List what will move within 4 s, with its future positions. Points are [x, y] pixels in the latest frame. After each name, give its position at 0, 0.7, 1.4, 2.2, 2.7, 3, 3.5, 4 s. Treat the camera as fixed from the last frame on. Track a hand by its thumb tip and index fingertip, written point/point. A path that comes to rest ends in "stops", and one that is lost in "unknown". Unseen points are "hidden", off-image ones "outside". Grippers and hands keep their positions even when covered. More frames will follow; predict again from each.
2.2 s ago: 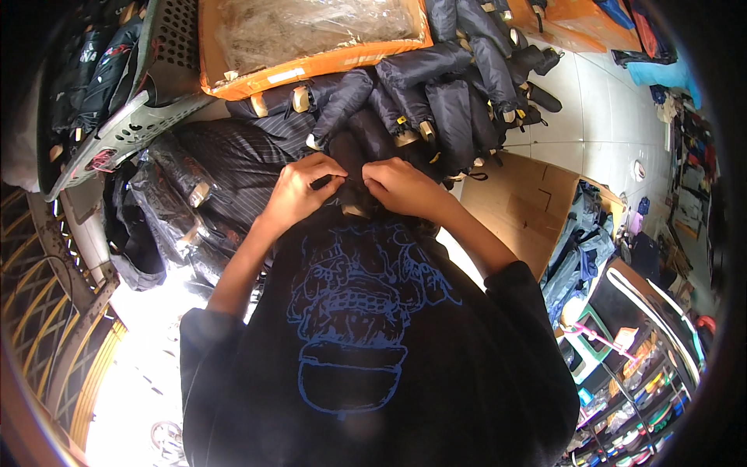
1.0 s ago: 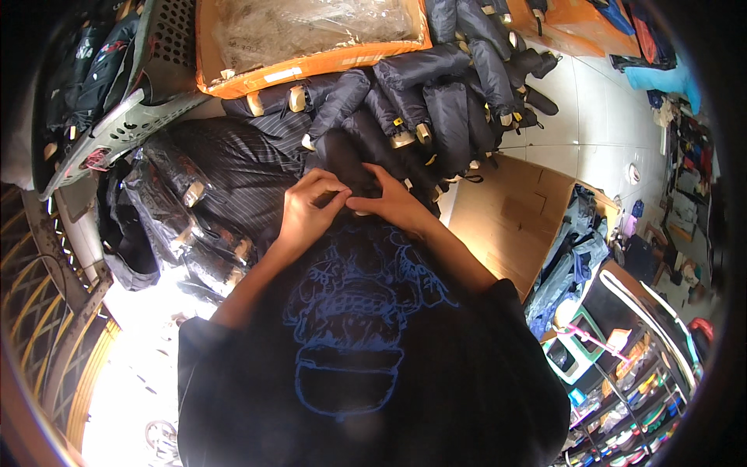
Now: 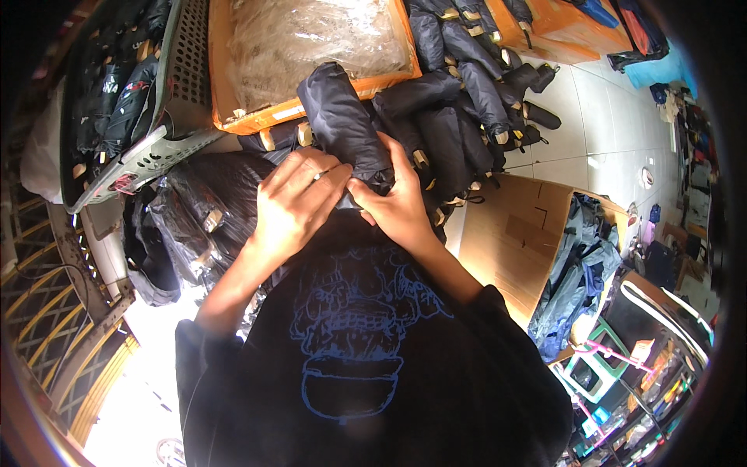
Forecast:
folded umbrella in dark sleeve: [347, 131] [336, 124] [350, 119] [359, 109] [353, 114] [355, 100] [368, 92] [359, 83]
left hand: [339, 183]/[343, 169] [343, 191]/[341, 179] [347, 177]/[352, 159] [356, 162]/[356, 149] [354, 167]/[354, 160] [349, 153]/[348, 142] [363, 149]/[370, 133] [349, 138]/[355, 125]
right hand: [348, 182]/[366, 137] [369, 167]/[351, 136] [362, 170]/[353, 140] [377, 158]/[356, 158] [364, 160]/[370, 127] [357, 154]/[374, 118] [364, 140]/[383, 112] [361, 139]/[388, 98]

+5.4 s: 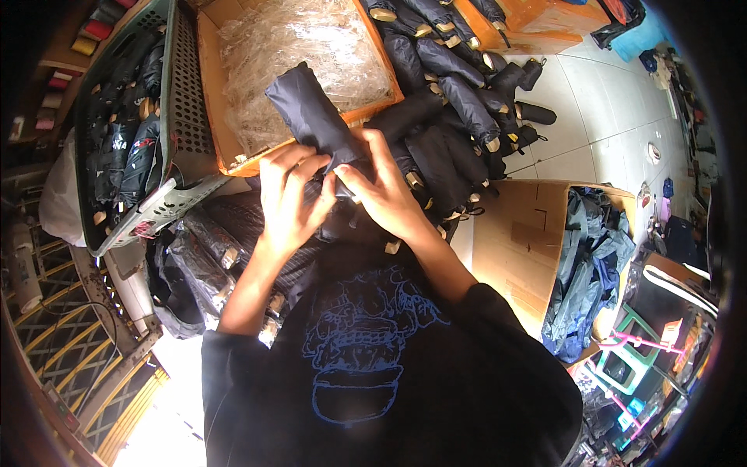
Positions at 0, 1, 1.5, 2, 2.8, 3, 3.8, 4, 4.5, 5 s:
folded umbrella in dark sleeve: [319, 125] [346, 94] [312, 108] [291, 138] [320, 129] [324, 134] [333, 140] [337, 136] [334, 140] [327, 156]
left hand: [325, 173]/[322, 157] [338, 146]/[339, 131] [330, 165]/[352, 119] [278, 152]/[287, 112] [306, 150]/[316, 112] [304, 153]/[320, 117] [321, 148]/[330, 127] [325, 143]/[335, 122] [320, 144]/[329, 122] [316, 173]/[322, 136]
right hand: [338, 168]/[345, 134] [350, 136]/[372, 113] [344, 142]/[350, 116] [367, 152]/[374, 134] [344, 134]/[352, 138] [349, 137]/[356, 143] [362, 145]/[375, 152] [371, 140]/[386, 146] [364, 145]/[379, 142] [365, 146]/[386, 159]

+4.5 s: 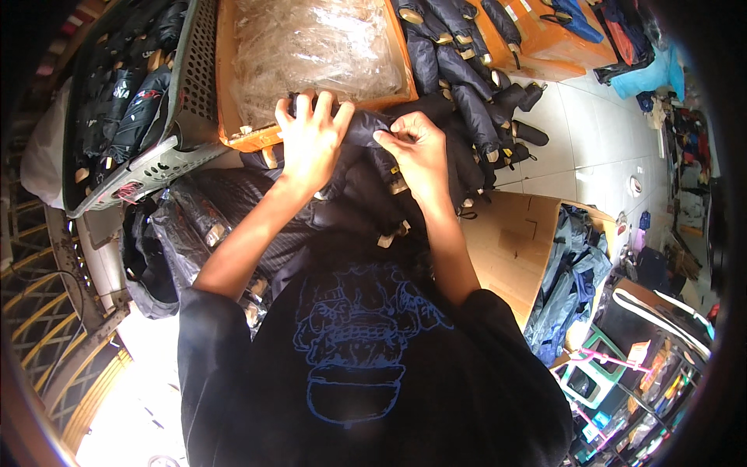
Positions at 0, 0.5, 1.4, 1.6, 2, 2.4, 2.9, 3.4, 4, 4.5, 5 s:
folded umbrella in dark sleeve: [348, 125] [345, 138] [339, 128] [341, 141] [344, 159] [343, 171] [334, 171] [338, 166] [337, 168] stops
left hand: [333, 127]/[347, 107] [325, 155]/[343, 118] [340, 164]/[332, 157] [338, 172]/[332, 164] [336, 175]/[334, 169] [329, 200]/[328, 187] [317, 196]/[317, 188] [325, 196]/[323, 187] [324, 196]/[325, 185] [330, 198]/[330, 182] [320, 188]/[322, 182]
right hand: [376, 135]/[391, 134] [388, 134]/[406, 150] [354, 160]/[368, 143] [354, 172]/[369, 154] [366, 168]/[355, 162] [349, 188]/[357, 170] [337, 192]/[349, 172] [340, 189]/[355, 165] [337, 198]/[354, 164] [338, 203]/[350, 162] [394, 165]/[381, 160]

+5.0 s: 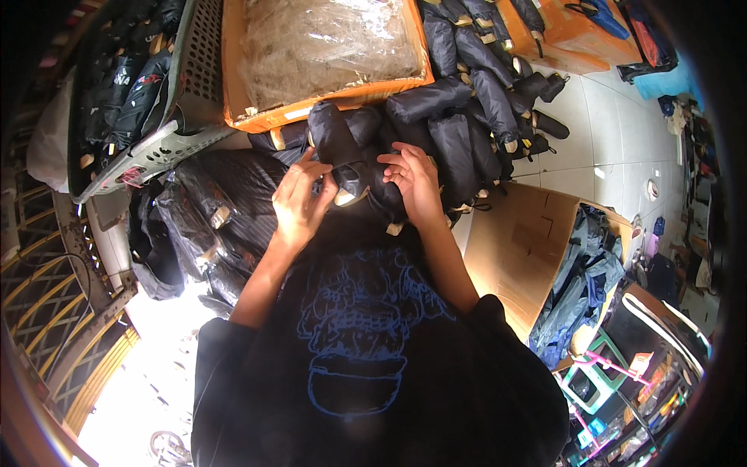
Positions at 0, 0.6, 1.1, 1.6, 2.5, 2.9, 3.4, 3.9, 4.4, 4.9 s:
folded umbrella in dark sleeve: [338, 151] [362, 132] [362, 134] [361, 133] [360, 135] [360, 131] [361, 131] [360, 125] [346, 138] [328, 165]
left hand: [327, 172]/[328, 166] [338, 167]/[341, 150] [341, 174]/[344, 158] [341, 167]/[343, 155] [338, 173]/[351, 155] [352, 166]/[352, 157] [350, 173]/[352, 154] [349, 164]/[351, 156] [328, 161]/[325, 161] [314, 185]/[314, 186]
right hand: [407, 150]/[393, 144] [354, 168]/[369, 125] [351, 170]/[379, 125] [350, 170]/[377, 122] [354, 174]/[381, 125] [348, 172]/[379, 123] [345, 185]/[382, 129] [356, 171]/[378, 130] [353, 172]/[364, 127] [333, 180]/[341, 164]

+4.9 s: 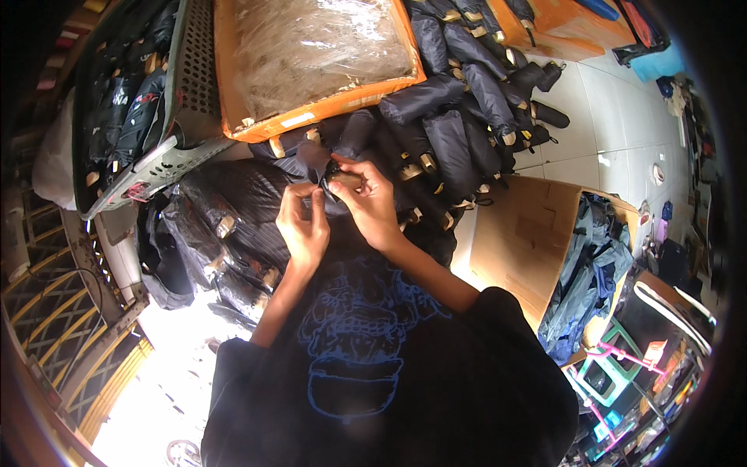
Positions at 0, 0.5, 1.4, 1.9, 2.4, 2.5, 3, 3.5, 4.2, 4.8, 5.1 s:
folded umbrella in dark sleeve: [327, 170] [316, 193] [353, 201] [343, 173] [327, 169] [315, 172] [388, 151] [403, 148] [417, 123] [431, 137] [428, 148]
clear plastic bag: hidden hidden hidden hidden hidden hidden hidden [394, 65] [344, 61] [326, 121] [332, 121]
left hand: [314, 191]/[315, 191] [332, 203]/[319, 169] [379, 226]/[367, 189] [392, 242]/[381, 220] [308, 161]/[331, 150] [315, 162]/[332, 157] [348, 107]/[353, 98] [398, 73]/[394, 57] [306, 27]/[302, 20] [278, 103]/[288, 85] [290, 119]/[289, 102]
right hand: [332, 184]/[339, 168] [325, 183]/[324, 181] [336, 158]/[322, 178] [370, 154]/[332, 177] [414, 168]/[367, 141] [392, 159]/[371, 131] [402, 133]/[385, 120] [404, 148]/[394, 136] [421, 125]/[397, 84] [447, 112]/[398, 107] [447, 119]/[398, 116]

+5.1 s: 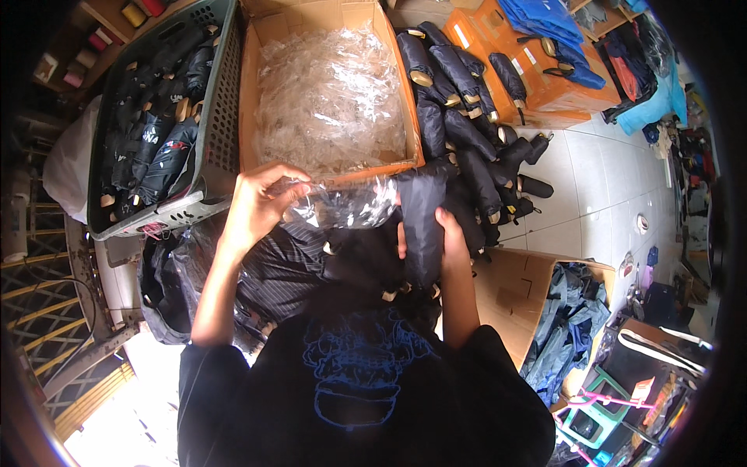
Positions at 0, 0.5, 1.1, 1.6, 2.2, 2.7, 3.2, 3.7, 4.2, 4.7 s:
folded umbrella in dark sleeve: [421, 231] [412, 231] [417, 243] [392, 244] [403, 245] [401, 246] [395, 248] [395, 247] [396, 246] [394, 240]
clear plastic bag: [343, 203] [332, 221] [335, 227] [346, 231] [350, 232] [344, 237] [343, 227] [350, 213] [329, 198] [340, 197]
left hand: [307, 196]/[308, 181] [301, 206]/[302, 197] [327, 200]/[338, 204] [333, 193]/[336, 184] [335, 201]/[335, 195] [343, 214]/[343, 203] [342, 214]/[329, 194] [333, 220]/[337, 214] [316, 212]/[308, 198] [336, 232]/[331, 222]
right hand: [439, 208]/[398, 201] [416, 233]/[389, 217] [428, 248]/[383, 216] [390, 248]/[376, 223] [407, 253]/[381, 227] [405, 243]/[380, 233] [401, 238]/[373, 228] [400, 240]/[374, 232] [398, 238]/[373, 229] [395, 223]/[378, 217]

